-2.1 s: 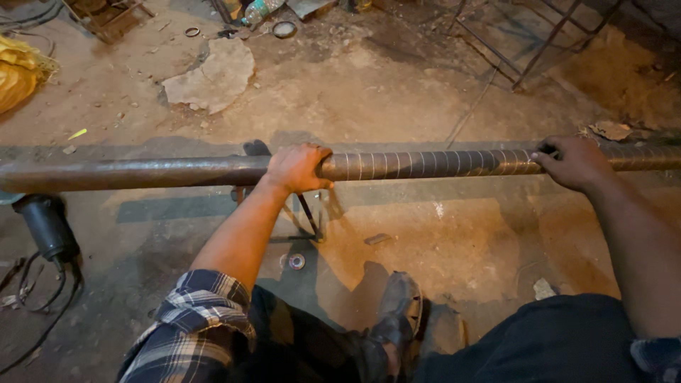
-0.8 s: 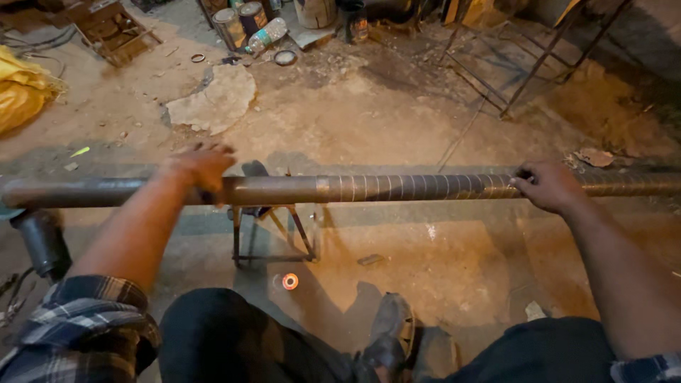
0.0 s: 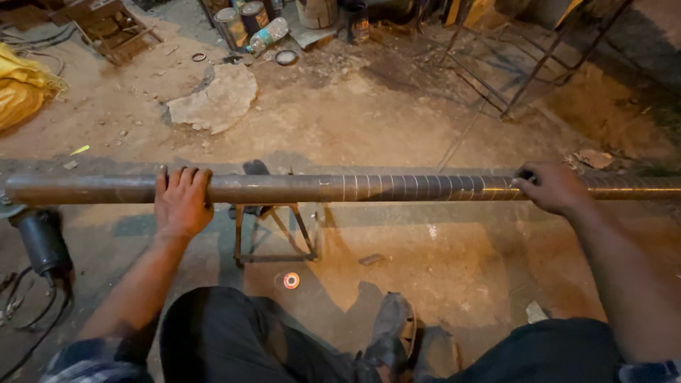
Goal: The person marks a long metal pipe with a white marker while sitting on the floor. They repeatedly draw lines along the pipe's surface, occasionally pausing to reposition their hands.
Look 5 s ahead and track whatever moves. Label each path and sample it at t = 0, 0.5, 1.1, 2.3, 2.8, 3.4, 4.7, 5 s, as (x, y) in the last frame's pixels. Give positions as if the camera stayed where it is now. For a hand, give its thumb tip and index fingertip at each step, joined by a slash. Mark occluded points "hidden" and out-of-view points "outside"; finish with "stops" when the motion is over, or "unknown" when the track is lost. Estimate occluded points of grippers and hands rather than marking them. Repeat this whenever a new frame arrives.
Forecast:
white chalk marker: (514, 183) (476, 190) hidden (422, 162) (384, 159) (378, 147) (395, 137) (384, 138)
left hand: (208, 197)/(208, 168) (229, 203)/(230, 159) (348, 302)/(358, 285) (342, 291)/(348, 274) (347, 304)/(350, 289) (379, 339)/(364, 332) (381, 354)/(371, 334) (383, 364)/(372, 345)
right hand: (513, 183)/(518, 177) (480, 188)/(478, 185) (548, 259)/(526, 237) (425, 157)/(426, 157) (380, 158)/(380, 156) (377, 141)/(377, 142) (395, 136)/(396, 134) (384, 133)/(383, 133)

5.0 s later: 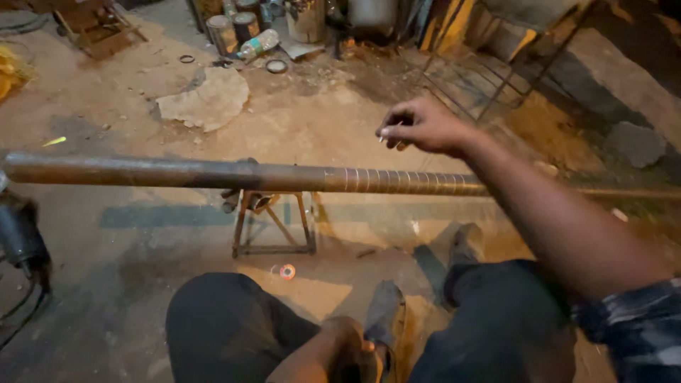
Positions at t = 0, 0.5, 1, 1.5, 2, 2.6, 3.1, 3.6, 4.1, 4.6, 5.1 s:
white chalk marker: (382, 137) (333, 149) (337, 160) (341, 172) (345, 184) (357, 168) (357, 173) (337, 123) (345, 169) stops
left hand: (367, 361)/(355, 344) (355, 362)/(341, 348) (366, 360)/(352, 347) (372, 368)/(356, 356) (368, 371)/(352, 363) (369, 366)/(350, 358) (380, 349)/(365, 341) (409, 379)/(395, 365) (413, 321)/(403, 304) (348, 225)/(347, 217) (369, 223)/(368, 211)
right hand: (383, 132)/(380, 133) (329, 159)/(328, 155) (353, 208)/(352, 205) (374, 190)/(377, 185) (344, 190)/(342, 183) (348, 170)/(346, 163) (347, 176)/(347, 170) (346, 119)/(342, 129) (347, 168)/(350, 162) (348, 170)/(351, 165) (350, 165)/(352, 161)

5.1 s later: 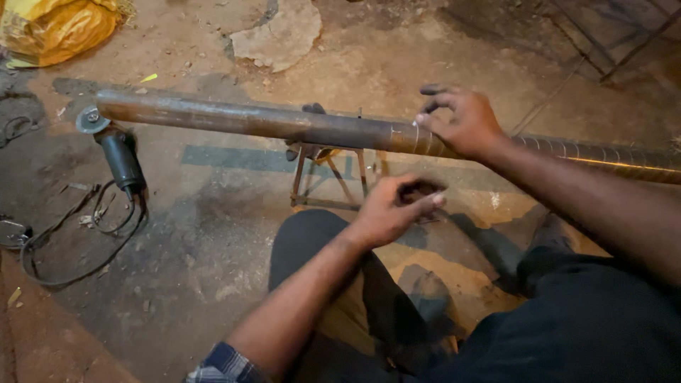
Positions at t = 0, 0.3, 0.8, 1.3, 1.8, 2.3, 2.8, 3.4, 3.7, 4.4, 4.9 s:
white chalk marker: (415, 122) (439, 50) (274, 149) (357, 156) (384, 142) (404, 132) (401, 114) (393, 130) stops
left hand: (433, 192)/(434, 178) (313, 46)/(324, 35) (384, 160)/(394, 150) (286, 130)/(329, 117) (291, 142)/(325, 135) (306, 145)/(331, 137) (267, 160)/(275, 119) (274, 155)/(280, 133) (276, 149)/(280, 129) stops
right hand: (422, 120)/(425, 115) (445, 54)/(440, 50) (306, 158)/(299, 157) (366, 157)/(362, 144) (367, 216)/(367, 205) (410, 131)/(412, 124) (400, 112)/(400, 107) (393, 127)/(393, 122) (391, 129)/(390, 124) stops

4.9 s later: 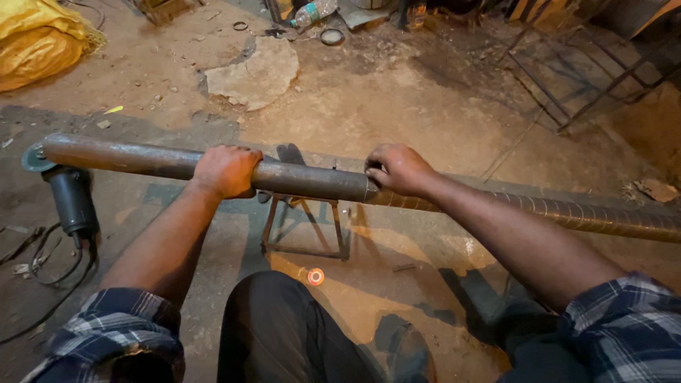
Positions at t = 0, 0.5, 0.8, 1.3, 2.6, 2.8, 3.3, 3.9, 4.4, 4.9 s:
left hand: (249, 184)/(257, 165) (249, 187)/(254, 168) (246, 191)/(256, 174) (248, 182)/(262, 157) (254, 176)/(261, 163) (253, 185)/(263, 174) (252, 168)/(260, 158) (249, 166)/(257, 154) (247, 189)/(257, 171) (253, 167)/(261, 155)

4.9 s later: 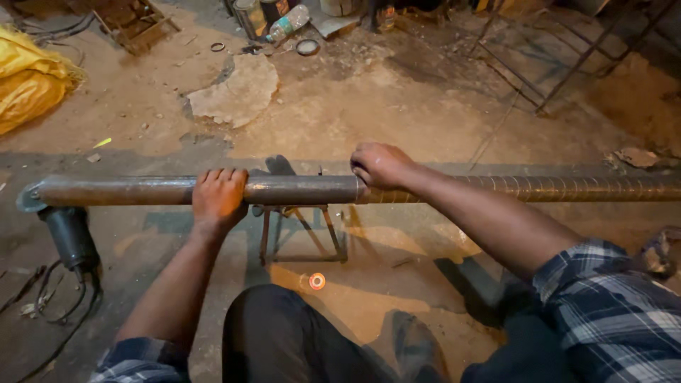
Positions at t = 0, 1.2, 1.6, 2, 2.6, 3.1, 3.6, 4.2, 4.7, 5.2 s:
long metal pipe: (377, 194) (381, 193) (380, 192) (384, 190) (384, 191) (384, 184) (387, 183) (395, 186) (401, 187) (400, 188)
white chalk marker: (355, 173) (361, 176) (362, 173) (365, 173) (375, 190) (441, 159) (420, 211) hidden hidden hidden
left hand: (244, 183)/(250, 170) (245, 195)/(249, 184) (248, 185)/(252, 175) (252, 193)/(255, 177) (253, 205)/(260, 193) (250, 205)/(259, 184) (356, 201)/(359, 161) (357, 190)/(361, 168) (367, 195)/(365, 173) (368, 197)/(365, 178)
right hand: (352, 172)/(354, 168) (362, 174)/(363, 171) (362, 169)/(362, 167) (367, 170)/(367, 168) (377, 184)/(377, 178) (433, 164)/(430, 158) (417, 220)/(415, 216) (387, 221)/(387, 220) (379, 226)/(378, 226) (376, 224)/(375, 222)

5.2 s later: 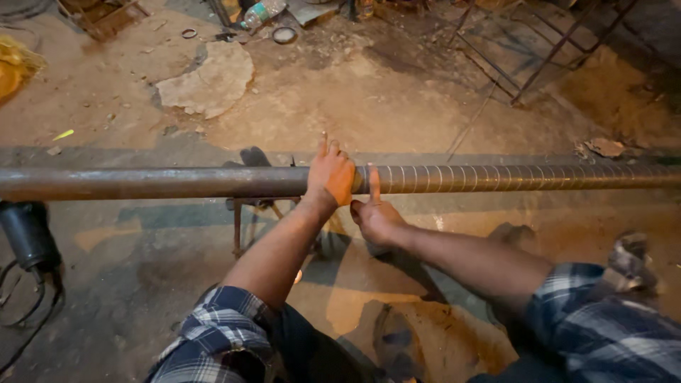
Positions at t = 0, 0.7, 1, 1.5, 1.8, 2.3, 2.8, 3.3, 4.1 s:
left hand: (347, 189)/(344, 170) (331, 199)/(330, 182) (331, 202)/(327, 186) (331, 190)/(331, 164) (329, 191)/(329, 174) (317, 202)/(316, 168) (327, 199)/(329, 165) stops

